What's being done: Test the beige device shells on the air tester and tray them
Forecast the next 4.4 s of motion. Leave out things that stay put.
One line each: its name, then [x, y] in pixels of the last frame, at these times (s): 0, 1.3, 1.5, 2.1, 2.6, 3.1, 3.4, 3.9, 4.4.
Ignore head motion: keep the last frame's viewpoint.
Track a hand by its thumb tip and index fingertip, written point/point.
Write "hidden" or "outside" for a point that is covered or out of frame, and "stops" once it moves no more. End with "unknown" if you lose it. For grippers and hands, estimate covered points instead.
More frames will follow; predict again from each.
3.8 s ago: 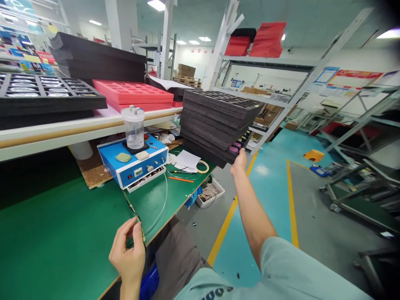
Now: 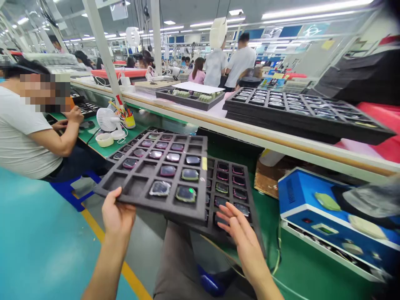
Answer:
black foam tray with yellow label: [159, 169] [222, 223] [225, 226] [172, 182] [151, 164] [147, 164] [152, 158] [150, 162] [116, 181]
black watch screen: [193, 160] [193, 160] [193, 160] [193, 160] [193, 160] [174, 160] [188, 158] [211, 155] [188, 138]
left hand: [124, 188]/[121, 175] [171, 212]/[167, 208] [176, 217]/[171, 210] [123, 195]/[123, 185] [112, 172]/[116, 168] [116, 175]/[115, 179] [148, 183]/[151, 178] [153, 185]/[152, 181] [111, 211]/[108, 201]
right hand: [232, 214]/[225, 204] [275, 236]/[276, 229] [275, 240]/[277, 234] [206, 193]/[208, 179] [177, 178]/[179, 172] [173, 166]/[173, 165] [169, 164]/[172, 159] [214, 154]/[210, 154] [187, 141]/[189, 141]

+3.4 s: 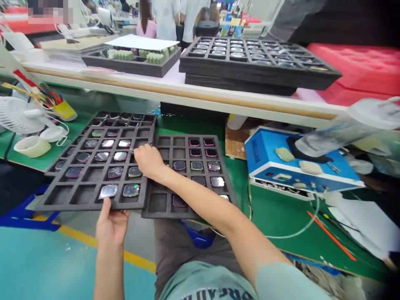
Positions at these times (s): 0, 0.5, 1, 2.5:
black foam tray with yellow label: [103, 164] [103, 170] [61, 212] [72, 222]
black watch screen: [154, 151] [180, 138] [150, 124] hidden
green-rimmed watch screen: [135, 172] [135, 172] [135, 172] [129, 138]
left hand: [109, 196]/[110, 189] [118, 196]/[115, 191] [66, 253]/[59, 240] [77, 264]/[73, 255]
right hand: [132, 163]/[134, 155] [179, 137]/[175, 137] [148, 127]/[150, 126] [126, 140]/[127, 135]

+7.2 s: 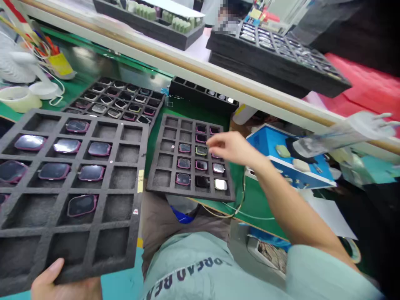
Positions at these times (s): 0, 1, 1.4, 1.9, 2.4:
black foam tray with yellow label: [66, 187] [121, 185] [113, 179] stops
purple-rimmed watch screen: [201, 166] [167, 184] [165, 187] stops
purple-rimmed watch screen: [184, 148] [184, 148] [184, 148] [185, 150] [167, 157]
left hand: [68, 251]/[47, 223] [134, 225]/[123, 213] [129, 223]/[119, 211] stops
right hand: [210, 149]/[205, 146] [168, 195]/[166, 194] [187, 168]/[183, 165] [186, 159]/[181, 158] [168, 163]/[166, 156]

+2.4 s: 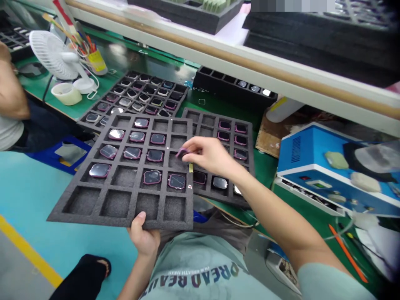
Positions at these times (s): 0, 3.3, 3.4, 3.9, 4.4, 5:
black foam tray with yellow label: [132, 167] hidden [165, 164] [167, 165] [172, 168] [173, 172]
purple-rimmed watch screen: hidden [265, 133] [240, 125] [220, 138] stops
purple-rimmed watch screen: [241, 167] [241, 167] [241, 167] [241, 167] [246, 160] [158, 173]
right hand: [184, 159]/[182, 152] [263, 135]/[254, 131] [243, 130]/[236, 126] [228, 134]/[226, 131] [250, 163]/[242, 160] [165, 179]/[166, 179]

